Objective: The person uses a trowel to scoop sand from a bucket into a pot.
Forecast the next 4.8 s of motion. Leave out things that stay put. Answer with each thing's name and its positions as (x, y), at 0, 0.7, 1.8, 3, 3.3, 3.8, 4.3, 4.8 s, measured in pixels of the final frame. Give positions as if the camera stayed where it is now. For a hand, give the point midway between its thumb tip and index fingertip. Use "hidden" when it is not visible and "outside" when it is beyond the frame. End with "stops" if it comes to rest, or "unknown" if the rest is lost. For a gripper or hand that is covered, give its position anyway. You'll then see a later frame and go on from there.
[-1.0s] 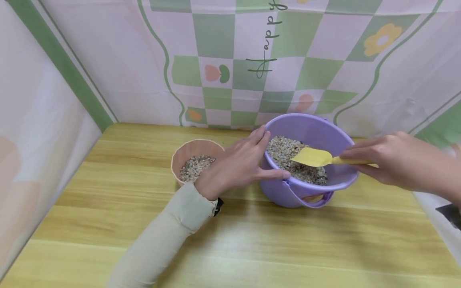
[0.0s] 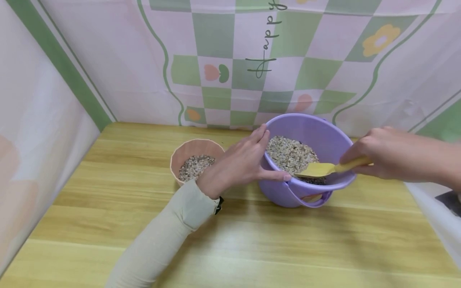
yellow plastic trowel: (332, 169) (328, 169) (317, 169) (312, 168) (312, 167) (310, 166) (307, 163) (305, 161)
right hand: (358, 173) (352, 173) (337, 177) (332, 174) (332, 173) (331, 170) (329, 166) (328, 164)

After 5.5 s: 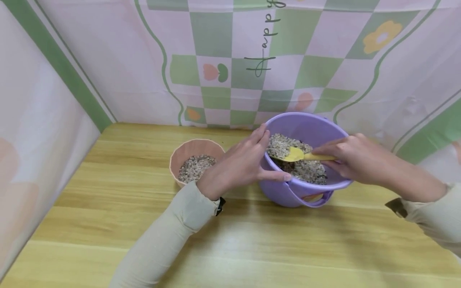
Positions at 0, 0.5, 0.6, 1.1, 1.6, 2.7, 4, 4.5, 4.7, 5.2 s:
yellow plastic trowel: (303, 156) (303, 155) (303, 154) (304, 152) (305, 151) (307, 149) (311, 148) (316, 146) stops
right hand: (327, 161) (327, 159) (327, 159) (324, 156) (329, 155) (330, 155) (342, 158) (348, 158) (351, 158) (354, 157)

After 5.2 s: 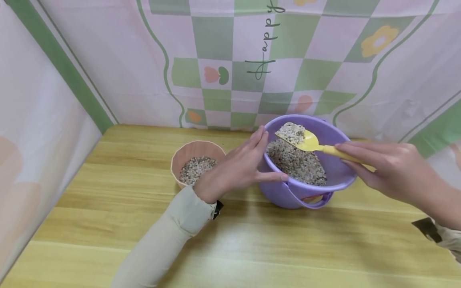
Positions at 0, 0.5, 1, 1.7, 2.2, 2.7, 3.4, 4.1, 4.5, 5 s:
yellow plastic trowel: (318, 146) (315, 146) (306, 147) (288, 151) (276, 153) (269, 151) (256, 153) (241, 159) (237, 160) (236, 159)
left hand: (287, 152) (268, 150) (245, 151) (221, 153) (215, 159) (210, 162) (206, 162) stops
right hand: (353, 158) (352, 158) (344, 160) (324, 160) (309, 160) (300, 159) (285, 158) (274, 160) (270, 161) (268, 160)

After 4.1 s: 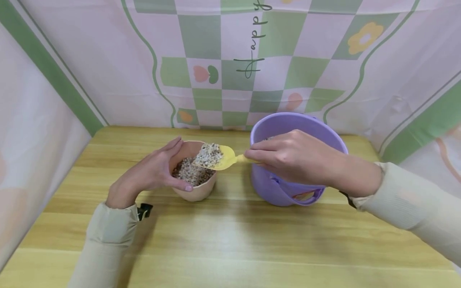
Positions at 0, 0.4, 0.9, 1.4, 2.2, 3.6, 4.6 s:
yellow plastic trowel: (230, 158) (227, 159) (226, 158) (224, 159) (221, 159) (231, 154) (278, 139)
right hand: (264, 159) (260, 159) (258, 159) (258, 158) (257, 157) (265, 153) (308, 145)

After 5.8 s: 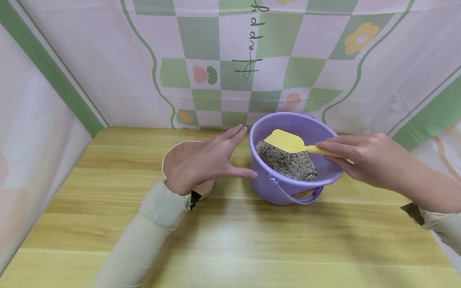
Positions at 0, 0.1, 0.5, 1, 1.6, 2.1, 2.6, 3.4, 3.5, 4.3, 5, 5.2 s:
yellow plastic trowel: (303, 147) (303, 147) (309, 152) (318, 156) (322, 155) (324, 158) (325, 160) (318, 162) (317, 162) (312, 163) (307, 161) (306, 160)
left hand: (261, 150) (264, 149) (274, 146) stops
right hand: (333, 154) (334, 155) (338, 158) (346, 161) (345, 160) (348, 163) (350, 166) (339, 172) (338, 172) (328, 174) (325, 170) (322, 166)

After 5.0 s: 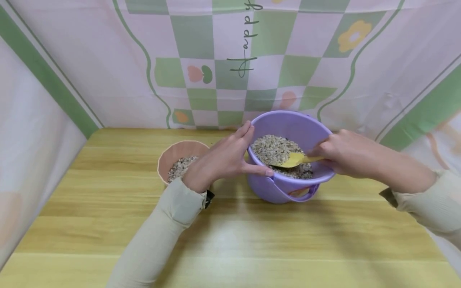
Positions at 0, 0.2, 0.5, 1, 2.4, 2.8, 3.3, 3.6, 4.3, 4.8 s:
yellow plastic trowel: (303, 159) (301, 159) (301, 157) (297, 154) (291, 149) (291, 148) (291, 147) (292, 146) (294, 144) (298, 144)
right hand: (320, 168) (317, 164) (318, 162) (315, 159) (312, 152) (312, 152) (313, 152) (311, 149) (318, 149) (324, 151)

